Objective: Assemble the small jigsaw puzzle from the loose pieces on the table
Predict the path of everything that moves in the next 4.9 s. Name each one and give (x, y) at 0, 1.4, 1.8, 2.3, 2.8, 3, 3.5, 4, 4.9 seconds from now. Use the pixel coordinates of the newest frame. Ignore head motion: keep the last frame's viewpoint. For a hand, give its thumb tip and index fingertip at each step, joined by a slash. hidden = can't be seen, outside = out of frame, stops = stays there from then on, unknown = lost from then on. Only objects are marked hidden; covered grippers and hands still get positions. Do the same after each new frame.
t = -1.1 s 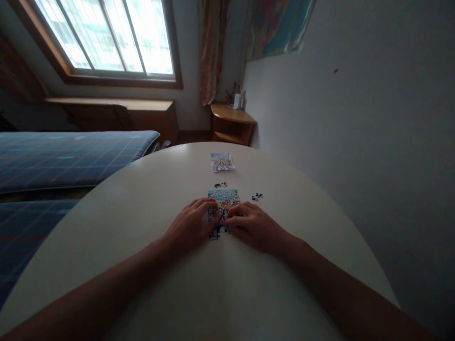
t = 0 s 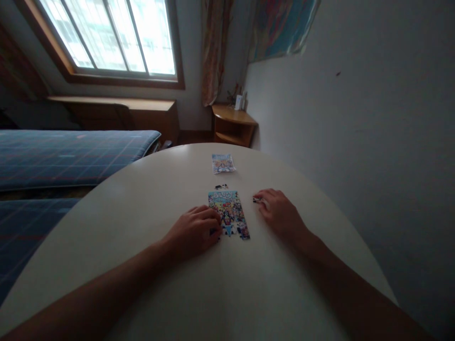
small dark jigsaw piece: (260, 198) (260, 198) (259, 198) (259, 197) (231, 213) (228, 218) (226, 219) (226, 223) (226, 218)
left hand: (220, 231)/(221, 234) (215, 232)/(221, 233) (214, 227)/(219, 229) (213, 220)/(219, 218) (221, 223)/(226, 212) (223, 225)/(227, 217) (223, 228)/(224, 221) (224, 228)/(220, 223) (220, 220)/(222, 216)
right hand: (259, 204)/(251, 199) (267, 197)/(261, 195) (261, 200)/(259, 197) (260, 200)/(261, 197) (232, 214)/(231, 214) (230, 219)/(229, 218) (231, 219)/(227, 216) (228, 227)/(224, 218) (230, 222)/(229, 216)

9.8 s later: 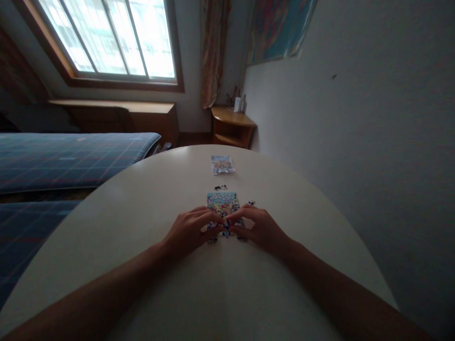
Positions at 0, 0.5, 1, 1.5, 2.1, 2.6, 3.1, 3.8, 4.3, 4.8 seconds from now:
small dark jigsaw piece: (226, 224) (234, 214) (232, 223) (231, 224) stops
left hand: (223, 227)/(222, 224) (222, 235)/(229, 231) (221, 236)/(229, 235) (221, 236)/(228, 235) (222, 235)/(228, 236) (222, 234)/(228, 236) (223, 234)/(229, 235) (223, 234)/(228, 235) (222, 234)/(229, 235) (224, 237)/(233, 232)
right hand: (229, 229)/(226, 220) (236, 215)/(232, 212) (235, 223)/(234, 222) (234, 224)/(232, 223) (233, 224)/(233, 223) (233, 224)/(232, 223) (233, 224)/(232, 223) (233, 225)/(232, 224) (234, 226)/(234, 225) (239, 232)/(235, 230)

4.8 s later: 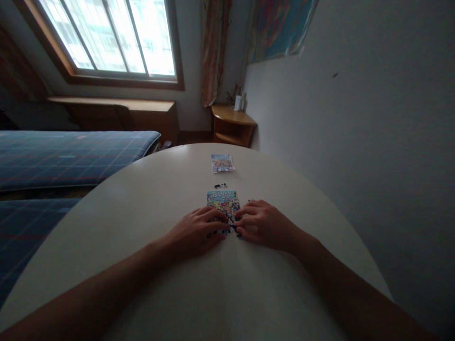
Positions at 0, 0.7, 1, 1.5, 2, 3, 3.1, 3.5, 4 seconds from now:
small dark jigsaw edge piece: (218, 186) (218, 186) (218, 186) (218, 186) (218, 185) (223, 211) (225, 210) (228, 215) (230, 213)
left hand: (223, 235)/(232, 230) (223, 237)/(232, 230) (223, 235)/(231, 230) (218, 218)/(222, 217) (217, 185)/(215, 180) (220, 211)/(220, 211) (222, 214)/(223, 211) stops
right hand: (238, 230)/(235, 228) (257, 203)/(253, 202) (255, 201)/(251, 198) (253, 202)/(250, 200) (253, 203)/(251, 201) (235, 215)/(232, 204) (230, 222)/(228, 207) (229, 221)/(229, 215) (234, 217)/(227, 209)

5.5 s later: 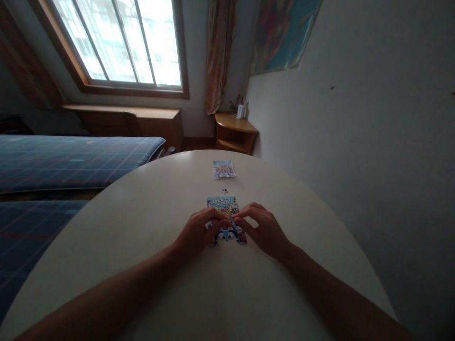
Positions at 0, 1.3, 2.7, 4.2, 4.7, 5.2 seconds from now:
small dark jigsaw edge piece: (232, 220) (231, 219) (231, 221) (224, 216) (221, 213) (224, 226)
left hand: (228, 221)/(227, 224) (227, 221)/(228, 216) (226, 220)/(229, 222) (222, 217)/(226, 215) (219, 214)/(220, 214) (222, 226)/(225, 227)
right hand: (234, 220)/(235, 220) (233, 222)/(233, 218) (235, 220)/(233, 221) (232, 232)/(229, 219) (229, 229)/(223, 216) (230, 236)/(225, 216)

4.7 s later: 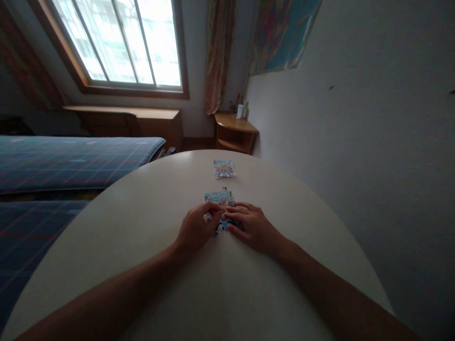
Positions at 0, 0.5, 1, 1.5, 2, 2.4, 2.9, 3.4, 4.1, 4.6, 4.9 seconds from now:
small dark jigsaw edge piece: (221, 212) (224, 225) (226, 229) (228, 231) stops
left hand: (219, 213)/(221, 213) (222, 225)/(225, 226) (223, 229)/(226, 230) (218, 218)/(227, 213) (221, 222)/(227, 215) (221, 228)/(226, 215) stops
right hand: (229, 228)/(223, 215) (230, 235)/(225, 215) (231, 229)/(229, 229) (232, 230)/(233, 231) (232, 231)/(233, 234) (232, 233)/(232, 235) (231, 234)/(231, 236) (232, 233)/(233, 236) (259, 205)/(255, 203) (253, 208)/(250, 206) (252, 208)/(250, 207)

